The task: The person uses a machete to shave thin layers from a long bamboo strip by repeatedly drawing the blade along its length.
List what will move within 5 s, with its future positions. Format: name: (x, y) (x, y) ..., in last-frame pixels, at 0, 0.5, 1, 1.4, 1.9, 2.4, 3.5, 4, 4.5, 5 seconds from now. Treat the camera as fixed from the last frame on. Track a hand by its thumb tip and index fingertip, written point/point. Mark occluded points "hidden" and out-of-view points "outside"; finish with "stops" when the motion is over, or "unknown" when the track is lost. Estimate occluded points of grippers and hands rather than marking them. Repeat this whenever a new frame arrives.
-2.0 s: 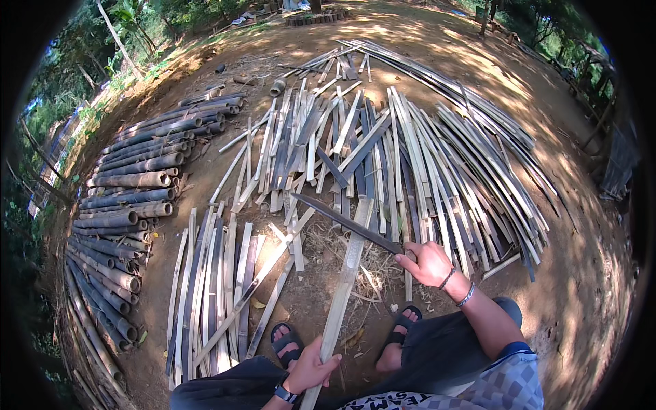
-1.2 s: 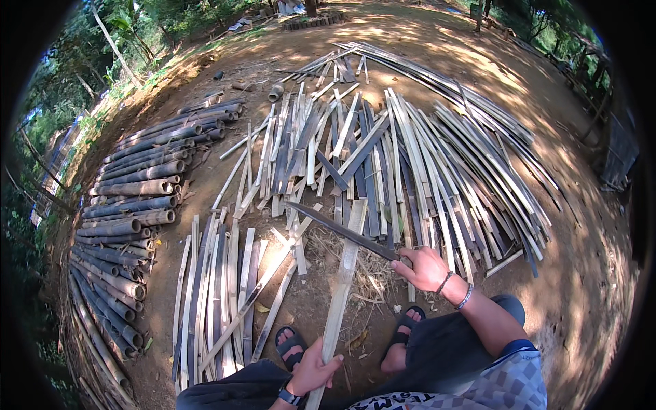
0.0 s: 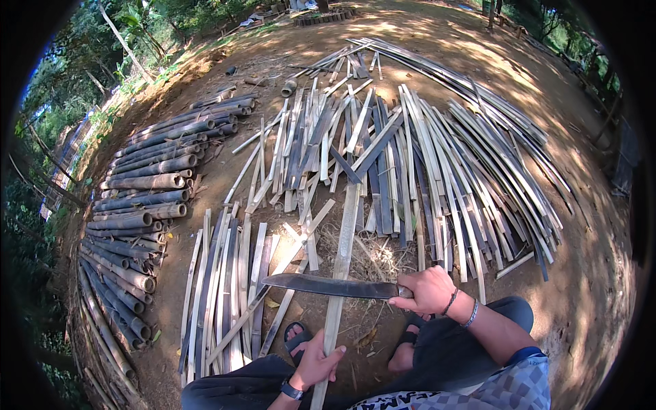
machete: (340, 288) (361, 228) (353, 248) (365, 228) (382, 202) (379, 214) (396, 190) (388, 203) (382, 198) (384, 205)
long pale bamboo strip: (337, 292) (346, 292) (344, 293) (348, 292) (355, 292) (354, 292) (352, 280) (359, 280) (357, 284) (355, 283)
left hand: (344, 349)/(338, 332) (348, 352)/(343, 334) (346, 353)/(342, 336) (348, 357)/(344, 342) (352, 359)/(348, 344) (352, 358)/(348, 343) (352, 351)/(334, 350) (354, 352)/(336, 352) (350, 352)/(333, 353) (348, 352)/(331, 353)
right hand: (392, 301)/(409, 288) (402, 263)/(416, 259) (404, 271)/(416, 266) (411, 255)/(423, 253) (418, 241)/(426, 245) (420, 244)/(431, 246) (431, 237)/(438, 239) (423, 244)/(434, 243) (415, 240)/(427, 241) (422, 243)/(433, 244)

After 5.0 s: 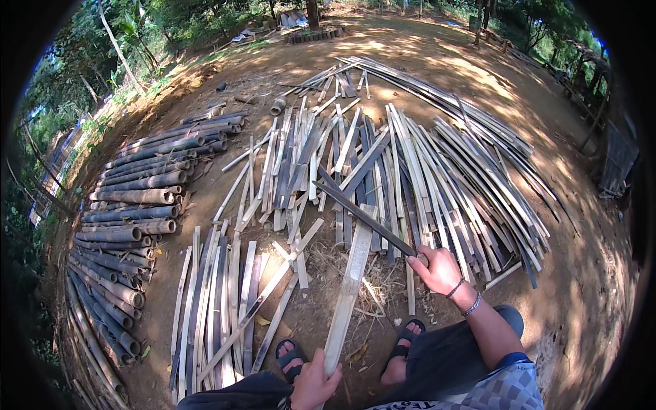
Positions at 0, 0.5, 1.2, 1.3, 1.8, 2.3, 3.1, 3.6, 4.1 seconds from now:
machete: (373, 223) (370, 224) (342, 280) (351, 256) (363, 232) (350, 258) (384, 213) (357, 245) (359, 243)
long pale bamboo strip: (346, 299) (343, 301) (332, 309) (338, 308) (348, 312) (346, 309) stops
left hand: (341, 366)/(325, 367) (341, 366)/(324, 367) (338, 364)/(333, 355) (341, 367)/(334, 360) (341, 376)/(333, 371) (340, 376)/(332, 373) (349, 364)/(340, 358) (346, 365)/(328, 365) (343, 368)/(328, 367)
right hand: (411, 259)/(421, 259) (409, 252)/(421, 252) (389, 299)/(403, 291) (392, 286)/(406, 281) (398, 274)/(411, 273) (397, 283)/(409, 276) (417, 258)/(426, 261) (398, 276)/(414, 269) (397, 268)/(409, 267)

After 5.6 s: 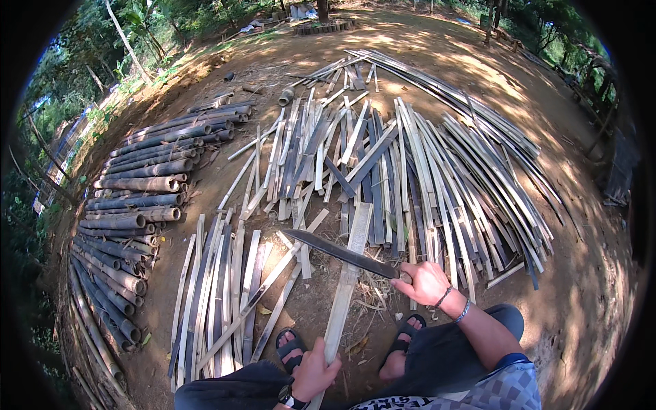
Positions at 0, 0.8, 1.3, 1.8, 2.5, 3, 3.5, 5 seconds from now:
machete: (348, 257) (339, 276) (356, 247) (337, 282) (345, 263) (338, 281) (340, 269) (359, 237)
long pale bamboo strip: (341, 301) (337, 307) (341, 308) (330, 308) (332, 312) (328, 308) (332, 307) (339, 300)
right hand: (395, 277)/(408, 272) (381, 294)/(400, 291) (389, 283)/(401, 282) (378, 300)/(392, 296) (381, 294)/(395, 293) (380, 300)/(395, 293) (377, 300)/(392, 295) (399, 263)/(411, 262)

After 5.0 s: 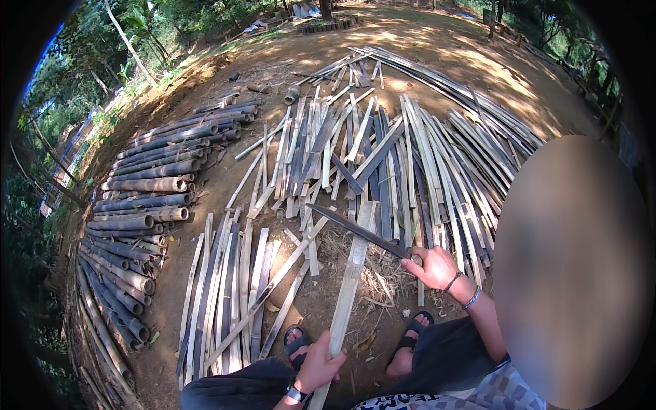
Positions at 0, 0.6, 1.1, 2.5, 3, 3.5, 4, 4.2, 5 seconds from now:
machete: (365, 234) (371, 228) (391, 209) (418, 185) (389, 167) (358, 103) (410, 159) (456, 171) (495, 167)
long pale bamboo strip: (345, 297) (347, 298) (351, 300) (331, 314) (322, 323) (96, 334) (186, 338) (193, 317) hidden
left hand: (346, 350)/(334, 347) (348, 352)/(335, 347) (349, 355)/(336, 350) (325, 333)/(339, 338) (309, 327)/(332, 328) (114, 341)/(106, 326) (197, 332)/(183, 323) (199, 327)/(186, 316) (394, 351)/(389, 346)
right hand: (405, 259)/(417, 258) (409, 254)/(422, 254) (414, 244)/(427, 252) (445, 235)/(438, 258) (422, 215)/(417, 241) (402, 167)/(393, 199) (449, 211)/(449, 238) (485, 230)/(483, 253) (503, 263)/(484, 276)

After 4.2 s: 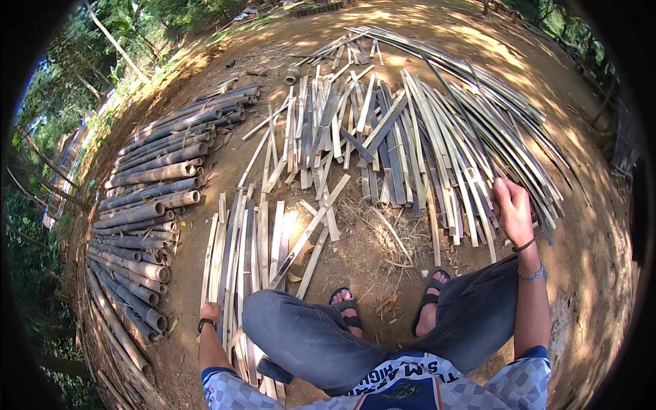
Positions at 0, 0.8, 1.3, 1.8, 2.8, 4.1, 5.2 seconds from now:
machete: (467, 128) (502, 121) (519, 131) (519, 130) (505, 136) (510, 138) (486, 142)
long pale bamboo strip: hidden hidden hidden hidden hidden (381, 156) (400, 200)
left hand: (219, 306)/(205, 297) (416, 312)/(410, 308) (428, 319)/(421, 320) (429, 327)/(423, 317) (423, 261)/(415, 256) (387, 201)/(373, 209) (401, 261)/(391, 276)
right hand: (497, 179)/(497, 202) (518, 201)/(502, 216) (530, 210)/(513, 220) (532, 214)/(514, 222) (517, 198)/(502, 208) (518, 210)/(506, 215) (488, 211)/(486, 216)

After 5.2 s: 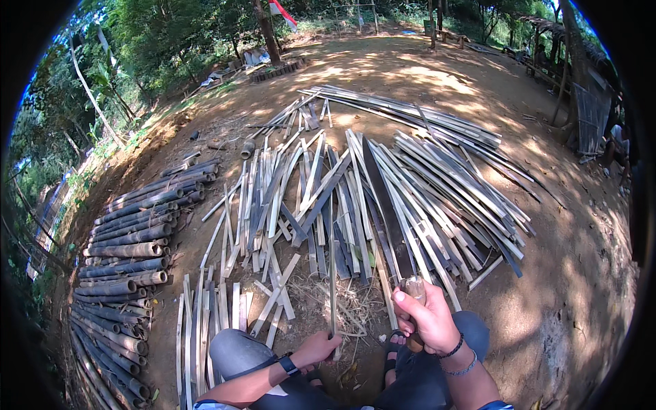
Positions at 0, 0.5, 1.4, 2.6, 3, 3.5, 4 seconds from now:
machete: (388, 217) (398, 213) (401, 197) (408, 214) (408, 216) (401, 220) (329, 316)
long pale bamboo strip: (333, 277) (332, 291) (336, 223) (355, 307) (352, 307) (321, 292) (336, 286)
left hand: (341, 335)/(335, 349) (324, 344)/(343, 353) (343, 378)/(345, 381) (344, 386)/(357, 395) (330, 372)/(359, 370) (308, 335)/(335, 331) (338, 359)/(347, 360)
right hand: (396, 293)/(397, 297) (399, 269)/(405, 278) (408, 269)/(411, 280) (414, 268)/(413, 280) (415, 269)/(415, 280) (414, 273)/(417, 283) (372, 330)/(385, 322)

